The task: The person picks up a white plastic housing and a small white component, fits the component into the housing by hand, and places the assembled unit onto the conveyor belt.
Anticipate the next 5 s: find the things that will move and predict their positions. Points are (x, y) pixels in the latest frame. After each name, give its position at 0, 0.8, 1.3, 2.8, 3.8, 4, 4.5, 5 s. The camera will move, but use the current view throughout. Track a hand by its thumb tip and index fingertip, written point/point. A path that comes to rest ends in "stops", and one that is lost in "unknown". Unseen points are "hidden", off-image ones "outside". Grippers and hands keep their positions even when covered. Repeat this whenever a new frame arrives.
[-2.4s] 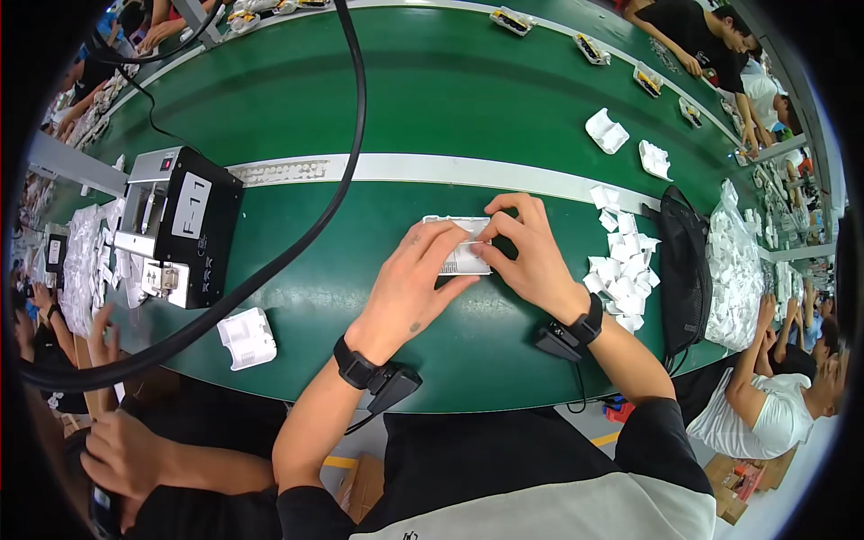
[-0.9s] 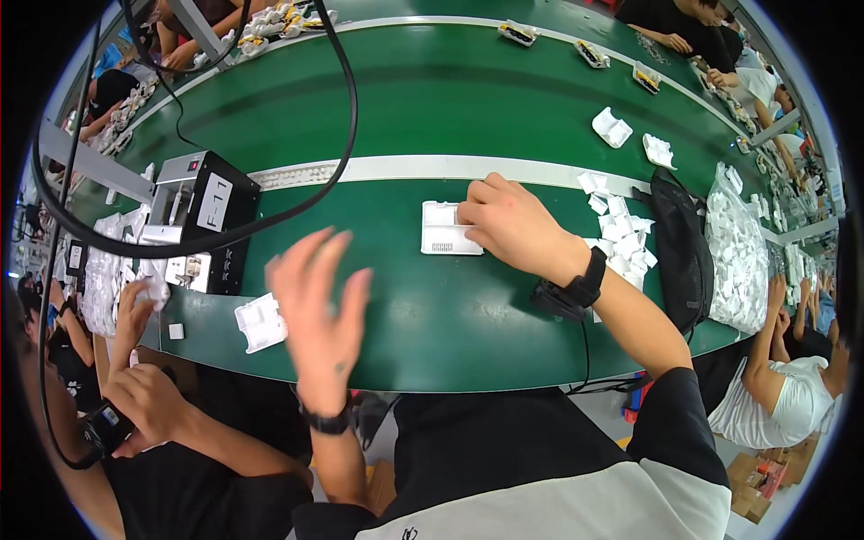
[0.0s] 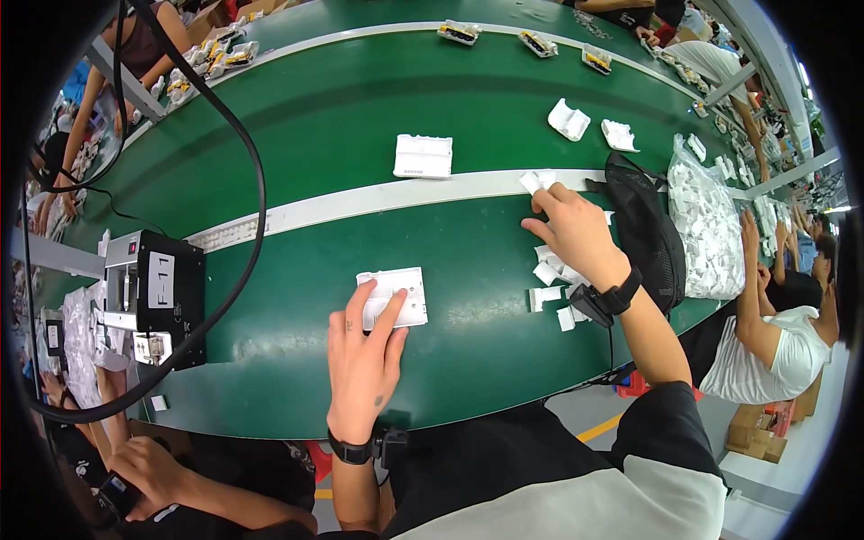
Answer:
white plastic housing: (391, 297) (398, 296) (401, 294) (385, 146) stops
white plastic housing: hidden hidden hidden (167, 407) (167, 407) (167, 407) (194, 377) (336, 328)
small white plastic component: (544, 186) (422, 289) (422, 285) hidden hidden hidden hidden hidden
small white plastic component: hidden hidden hidden hidden (496, 250) (464, 277) (436, 253) (425, 283)
left hand: (397, 331)/(400, 295) (406, 328)/(396, 286) (410, 327)/(411, 290) (329, 345)/(316, 323) (334, 337)/(315, 315) (332, 337)/(315, 314) (201, 399)/(193, 377) (342, 340)/(330, 336)
right hand: (530, 222)/(537, 206) (433, 287)/(428, 271) (436, 284)/(435, 276) (546, 160)/(547, 129) (500, 245)/(495, 235) (477, 277)/(459, 272) (446, 258)/(436, 249) (407, 265)/(380, 256)

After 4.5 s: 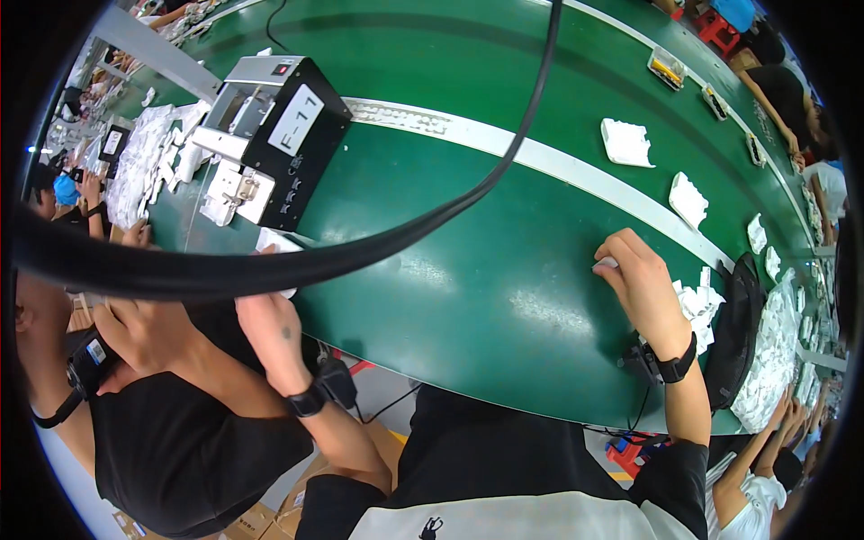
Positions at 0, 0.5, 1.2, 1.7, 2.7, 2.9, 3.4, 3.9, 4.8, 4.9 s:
white plastic housing: (277, 254) (501, 288) (523, 286) (523, 286) (617, 157) (630, 125) stops
small white plastic component: (605, 263) (580, 283) (520, 279) (523, 283) hidden hidden hidden hidden hidden hidden
small white plastic component: hidden (651, 267) (651, 267) (651, 267) (651, 267) (651, 267) (601, 265) (635, 264) (588, 237) (591, 236)
left hand: (264, 277)/(267, 250) (471, 294)/(464, 285) (500, 288)/(504, 279) (512, 284)/(512, 279) (403, 277)/(391, 252) (349, 274)/(339, 255) (370, 277)/(360, 255) (373, 272)/(361, 251) stops
right hand: (604, 271)/(603, 258) (570, 257)/(555, 235) (543, 292)/(533, 281) (545, 280)/(541, 275) (640, 186)/(639, 169) (655, 249)/(664, 236) (608, 265)/(599, 255) (632, 267)/(625, 254) (593, 239)/(586, 223) (597, 237)/(591, 219)

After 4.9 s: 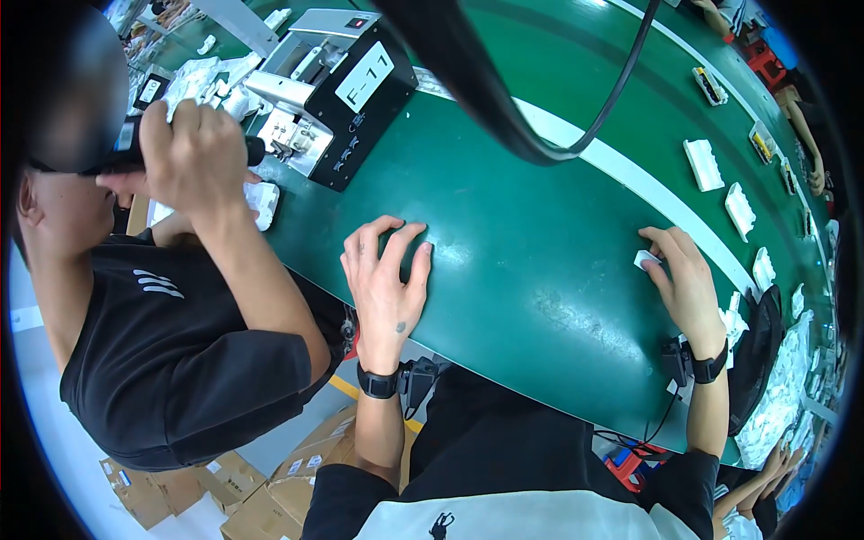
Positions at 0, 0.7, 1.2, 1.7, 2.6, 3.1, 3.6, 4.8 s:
white plastic housing: (262, 204) (262, 204) (284, 217) (338, 229) (524, 264) (508, 253) (673, 177) (715, 153)
white plastic housing: hidden (410, 32) (410, 32) (410, 32) (410, 32) (410, 32) (410, 32) (584, 210)
small white plastic component: (645, 259) (645, 250) (635, 249) (603, 263) (517, 268) (497, 256) hidden hidden
left hand: (425, 248)/(417, 228) (417, 245)/(409, 225) (282, 246)/(290, 218) (326, 238)/(315, 222) (508, 280)/(502, 275) (492, 273)/(486, 262) (467, 144)/(469, 109) (566, 281)/(574, 245)
right hand: (650, 262)/(649, 243) (648, 252)/(652, 244) (639, 250)/(646, 246) (605, 266)/(610, 258) (535, 278)/(528, 268) (516, 271)/(505, 260) (662, 194)/(663, 174) (645, 265)/(654, 257)

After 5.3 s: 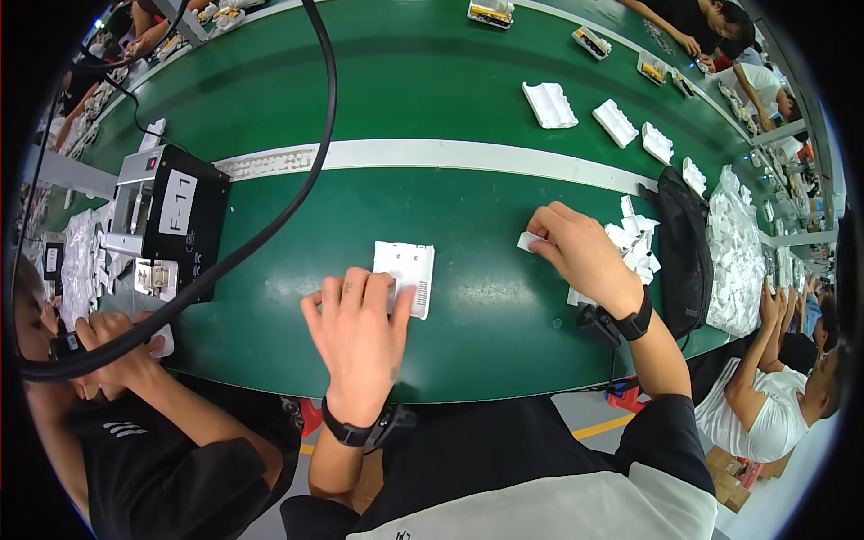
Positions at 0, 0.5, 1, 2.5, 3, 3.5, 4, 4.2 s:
white plastic housing: (404, 278) (425, 290) (429, 290) (544, 111) stops
white plastic housing: (161, 340) (161, 340) (161, 340) (161, 340) (195, 319) (304, 297) (429, 285) (430, 281)
small white plastic component: (531, 242) (437, 287) (432, 283) hidden hidden hidden hidden hidden
small white plastic component: hidden hidden hidden (568, 261) (574, 261) (526, 256) (453, 288) (440, 281)
left hand: (401, 292)/(390, 287) (418, 292)/(418, 286) (417, 295)/(419, 294) (276, 292)/(266, 271) (214, 311)/(202, 299) (286, 311)/(283, 301) (417, 294)/(412, 288) (418, 294)/(414, 285)
right hand: (533, 244)/(534, 231) (448, 291)/(449, 281) (446, 284)/(447, 279) (564, 268)/(566, 255) (569, 275)/(570, 249) (534, 260)/(524, 248) (470, 289)/(473, 280) (460, 282)/(457, 273)

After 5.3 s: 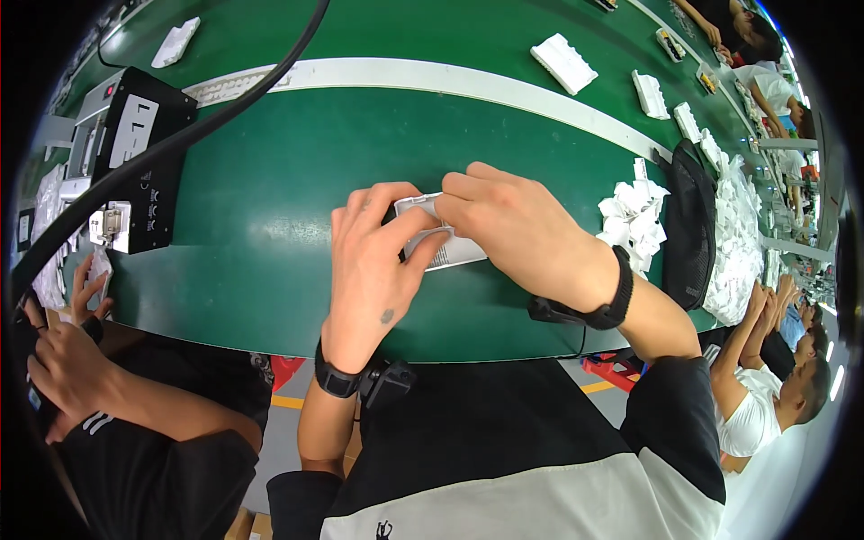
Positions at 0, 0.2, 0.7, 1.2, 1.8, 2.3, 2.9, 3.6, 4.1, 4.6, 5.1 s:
white plastic housing: (440, 231) (441, 236) (515, 23) stops
white plastic housing: (175, 42) (175, 42) (175, 42) (175, 42) (232, 7) (498, 134) (491, 172) (482, 176) (481, 181) (516, 37) (516, 37)
white plastic housing: hidden hidden (117, 297) (117, 297) (117, 297) (117, 297) (117, 297) (117, 297) (117, 297) (188, 286) (331, 214)
small white plastic component: hidden hidden hidden (583, 246) (588, 235) (556, 215) (508, 187) (475, 181) (468, 178) hidden hidden
left hand: (434, 233)/(430, 227) (431, 230)/(429, 220) (300, 236)/(275, 201) (283, 126)/(280, 100) (237, 42)/(226, 37) (458, 195)/(449, 175) (450, 186)/(453, 180) (462, 185)/(464, 177) (461, 180)/(458, 173) (200, 291)/(186, 272) (313, 239)/(315, 213)
right hand: (458, 228)/(460, 223) (457, 227)/(460, 221) (549, 103)/(550, 79) (582, 266)/(590, 235) (595, 240)/(594, 223) (530, 218)/(529, 203) (515, 195)/(515, 185) (492, 183)/(491, 177) (483, 185)/(476, 172) (576, 83)/(576, 68) (610, 188)/(609, 178)

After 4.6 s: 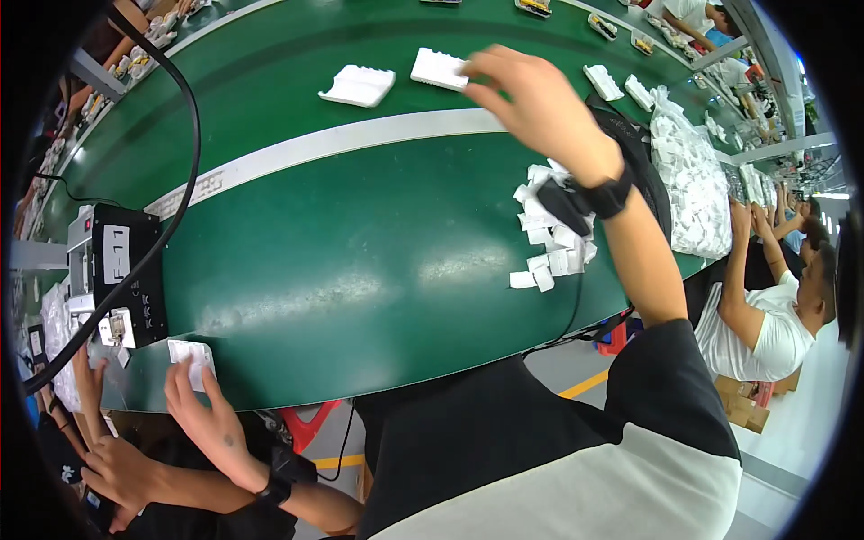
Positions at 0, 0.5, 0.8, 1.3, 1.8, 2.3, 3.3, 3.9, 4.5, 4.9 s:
white plastic housing: (192, 363) (290, 281) (301, 279) (358, 268) (350, 265) (351, 262) (341, 124) (320, 109) stops
white plastic housing: hidden hidden hidden hidden (128, 369) (128, 369) (128, 369) (128, 369) (128, 369) (179, 361)
small white plastic component: hidden (543, 179) (504, 202) (383, 256) (370, 260) (365, 257) hidden hidden hidden hidden
small white plastic component: hidden hidden (469, 203) (469, 203) (469, 203) (469, 203) (469, 203) (434, 210) (434, 212) (392, 212)
left hand: (201, 365)/(187, 351) (279, 306)/(275, 284) (290, 295)/(285, 275) (350, 280)/(346, 273) (346, 272)/(344, 267) (351, 266)/(345, 264) (269, 295)/(258, 281) (208, 341)/(197, 331) (214, 342)/(203, 334) (174, 386)/(162, 363)
right hand: (470, 95)/(469, 81) (545, 182)/(542, 173) (496, 206)/(495, 196) (393, 257)/(387, 247) (380, 262)/(375, 254) (379, 255)/(375, 247) (394, 123)/(385, 106) (440, 207)/(419, 198) (443, 205)/(441, 201) (393, 213)/(382, 198)

